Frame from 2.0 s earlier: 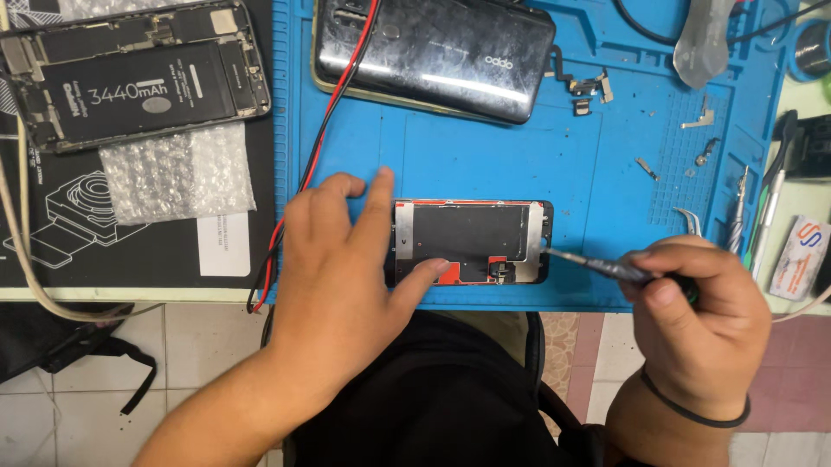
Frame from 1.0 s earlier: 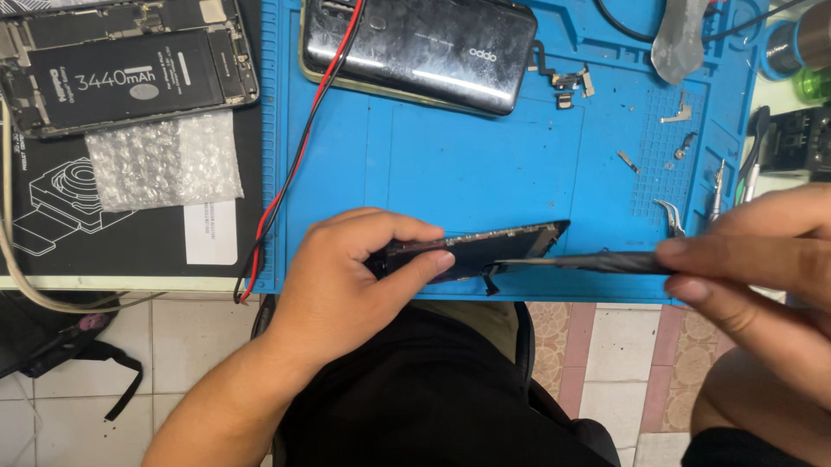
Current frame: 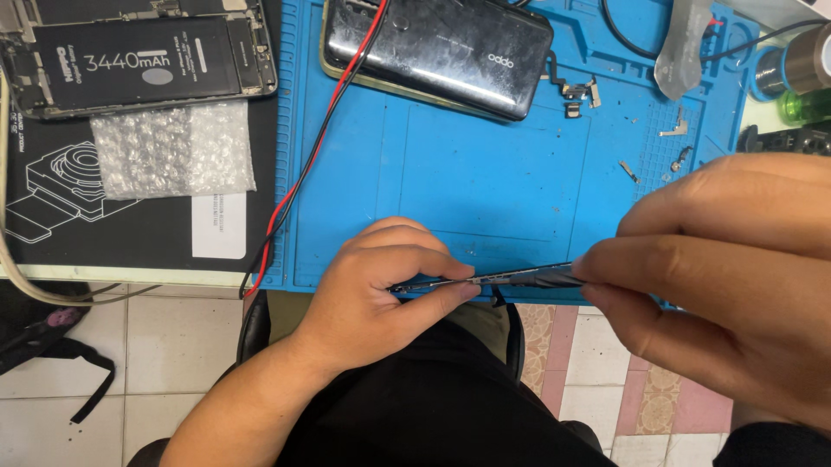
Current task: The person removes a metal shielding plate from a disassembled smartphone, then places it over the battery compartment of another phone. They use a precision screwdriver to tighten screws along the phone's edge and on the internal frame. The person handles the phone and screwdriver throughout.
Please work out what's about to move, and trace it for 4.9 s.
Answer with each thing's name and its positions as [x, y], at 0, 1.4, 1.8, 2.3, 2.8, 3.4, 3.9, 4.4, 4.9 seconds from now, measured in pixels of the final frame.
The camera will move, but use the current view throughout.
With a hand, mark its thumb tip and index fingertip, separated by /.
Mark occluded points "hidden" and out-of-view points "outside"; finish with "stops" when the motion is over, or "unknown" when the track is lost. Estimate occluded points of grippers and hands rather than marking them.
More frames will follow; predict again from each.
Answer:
precision screwdriver with dark gray spiral handle: [561, 275] [597, 268] [600, 271] [600, 271] [598, 272] [596, 278] [591, 277] [598, 265] [598, 262]
left hand: [471, 297]/[462, 278] [488, 296]/[470, 276] [488, 298]/[473, 276] [489, 300]/[476, 276] [486, 297]/[472, 275] [486, 295]/[468, 275] [485, 296]/[470, 271] [486, 297]/[473, 263] [482, 293]/[471, 270]
right hand: [595, 301]/[592, 269] [626, 294]/[636, 252] [635, 296]/[641, 255] [631, 292]/[640, 254] [629, 295]/[635, 254] [626, 302]/[635, 261] [618, 304]/[632, 265] [632, 277]/[637, 245] [623, 257]/[632, 243]

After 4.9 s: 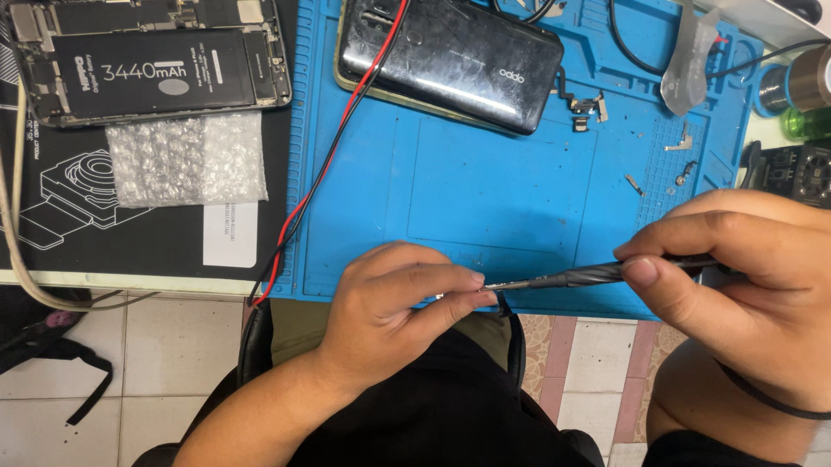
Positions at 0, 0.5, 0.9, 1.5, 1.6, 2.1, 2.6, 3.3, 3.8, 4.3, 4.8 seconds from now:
precision screwdriver with dark gray spiral handle: [602, 274] [601, 274] [601, 272] [600, 271] [600, 271] [601, 278] [601, 279] [597, 284] [622, 280] [607, 292] [578, 286]
right hand: [627, 270]/[636, 256] [625, 266]/[632, 255] [628, 260]/[632, 251] [627, 264]/[632, 251] [627, 265]/[632, 252] [623, 286]/[635, 258] [627, 292]/[639, 260] [621, 298]/[634, 269] [650, 299]/[664, 256] [618, 302]/[640, 274] [606, 301]/[613, 273]

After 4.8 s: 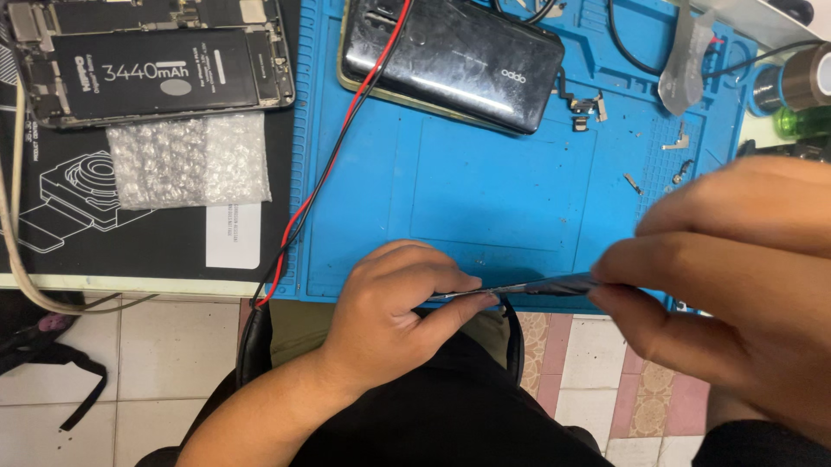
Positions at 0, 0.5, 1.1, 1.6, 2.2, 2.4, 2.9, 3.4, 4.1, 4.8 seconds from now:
phone display assembly with metal shield plate: [493, 291] [490, 291] [477, 287] [464, 284] [455, 283] [464, 277] [479, 272] stops
precision screwdriver with dark gray spiral handle: [579, 284] [533, 284] [497, 286] [671, 178] [621, 182] [629, 227] [569, 282] [566, 285] stops
left hand: [487, 302]/[469, 289] [483, 303]/[464, 290] [471, 298]/[453, 284] [443, 293]/[429, 275] [432, 308]/[417, 289] [444, 310]/[433, 286] [464, 295]/[457, 265] [462, 292]/[458, 277] [463, 293]/[462, 278] [464, 300]/[465, 283]
right hand: [607, 299]/[613, 271] [544, 322]/[528, 241] [549, 319]/[556, 277] [667, 184]/[693, 154] [620, 191]/[637, 171] [637, 242]/[657, 219] [583, 297]/[607, 268] [577, 299]/[601, 270] stops

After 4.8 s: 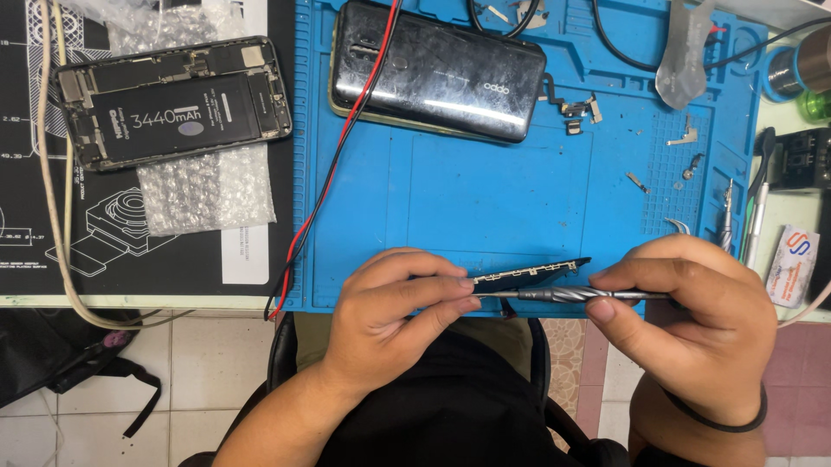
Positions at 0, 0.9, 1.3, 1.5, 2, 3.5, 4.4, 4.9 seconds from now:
phone display assembly with metal shield plate: [490, 280] [488, 280] [488, 280] [489, 281] [491, 281] [468, 276] stops
precision screwdriver with dark gray spiral handle: [579, 294] [574, 292] [573, 290] [575, 289] [577, 291] [691, 270] [636, 252] [626, 254]
left hand: [473, 307]/[472, 290] [472, 305]/[468, 292] [472, 304]/[466, 289] [473, 306]/[467, 291] [474, 308]/[469, 293] [489, 302]/[466, 250] [518, 278]/[454, 278] [523, 285]/[458, 290]
right hand: [589, 306]/[610, 275] [583, 292]/[597, 272] [585, 289]/[595, 268] [584, 289]/[598, 269] [584, 297]/[602, 272] [711, 307]/[721, 262] [654, 262]/[665, 229] [647, 269]/[652, 235]

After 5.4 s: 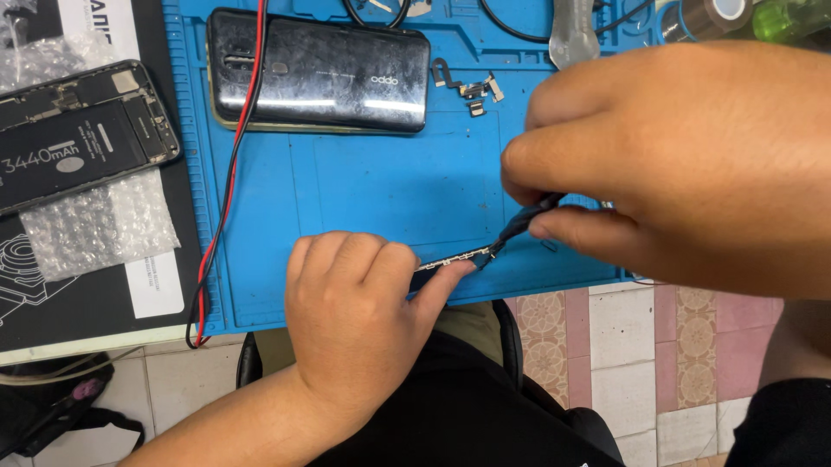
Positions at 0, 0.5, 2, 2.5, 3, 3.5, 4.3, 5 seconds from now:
phone display assembly with metal shield plate: [413, 275] [412, 276] [395, 252] stops
precision screwdriver with dark gray spiral handle: [532, 215] [535, 214] [531, 141] [562, 207] [511, 252] [503, 265] [484, 280] [477, 297]
left hand: [466, 272]/[398, 293] [467, 274]/[402, 290] [386, 252]/[374, 212] [400, 244]/[391, 209] [412, 273]/[388, 202] [407, 279]/[366, 215] [392, 290]/[335, 271] [377, 305]/[324, 271]
right hand: [535, 233]/[533, 190] [535, 242]/[544, 185] [531, 152]/[547, 136] [563, 225]/[580, 196] [516, 265]/[524, 238] [507, 277]/[519, 251] [496, 283]/[502, 266] [493, 304]/[501, 281]

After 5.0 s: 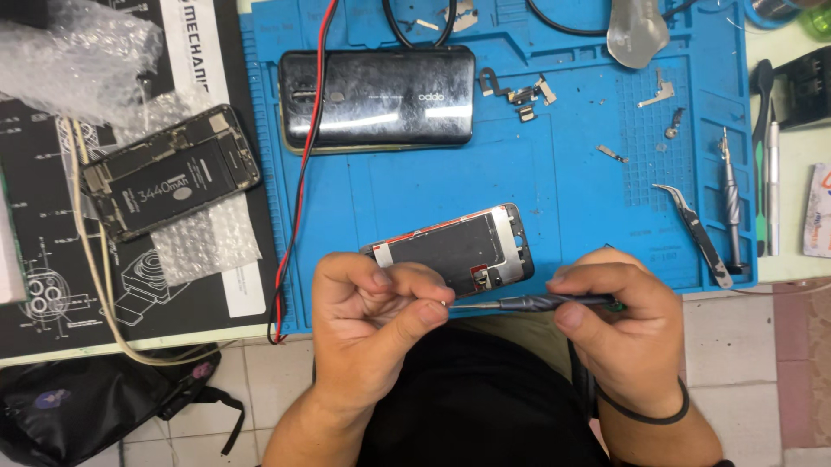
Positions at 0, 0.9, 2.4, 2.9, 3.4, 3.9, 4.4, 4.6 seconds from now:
phone display assembly with metal shield plate: [451, 257] [451, 257] [448, 258] [416, 205] [401, 214] [406, 219] stops
precision screwdriver with dark gray spiral handle: [538, 304] [523, 304] [678, 266] [650, 269] [571, 263] [561, 261] stops
left hand: [433, 310]/[382, 277] [421, 312]/[376, 286] [445, 301]/[437, 233] [418, 237]/[409, 185] [416, 234]/[405, 197] [424, 239]/[407, 206] [430, 244]/[410, 208] [434, 245]/[408, 210]
right hand: [555, 312]/[563, 287] [538, 309]/[541, 287] [717, 287]/[701, 279] [671, 284]/[676, 271] [568, 270]/[607, 245] [562, 269]/[604, 244] stops

